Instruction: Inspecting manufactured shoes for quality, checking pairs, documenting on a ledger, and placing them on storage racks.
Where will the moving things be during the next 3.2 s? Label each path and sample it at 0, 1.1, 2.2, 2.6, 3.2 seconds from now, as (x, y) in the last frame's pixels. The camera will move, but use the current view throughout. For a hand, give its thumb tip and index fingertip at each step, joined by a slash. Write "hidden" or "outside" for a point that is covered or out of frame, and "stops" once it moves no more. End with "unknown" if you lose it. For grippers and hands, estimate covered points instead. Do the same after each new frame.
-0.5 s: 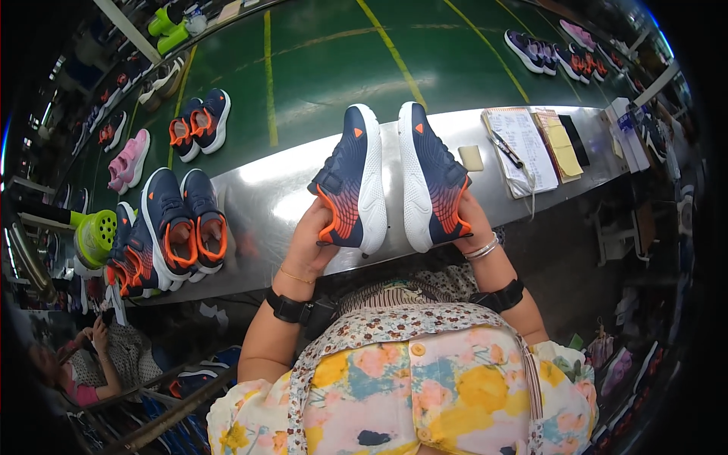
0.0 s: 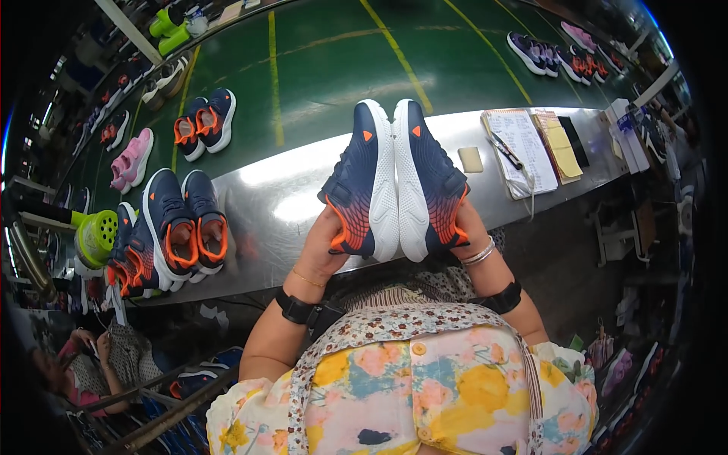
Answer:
navy and orange sneaker: (364, 182) (359, 172) (349, 168) (347, 169) (347, 211)
navy and orange sneaker: (427, 182) (424, 168) (420, 166) (420, 167) (412, 208)
left hand: (345, 208)/(357, 185) (351, 223)/(338, 180) (346, 224)/(334, 185) (340, 224)/(334, 189) (367, 236)/(337, 172)
right hand: (441, 194)/(428, 177) (431, 212)/(446, 167) (424, 221)/(433, 182) (425, 223)/(431, 187) (444, 234)/(438, 210)

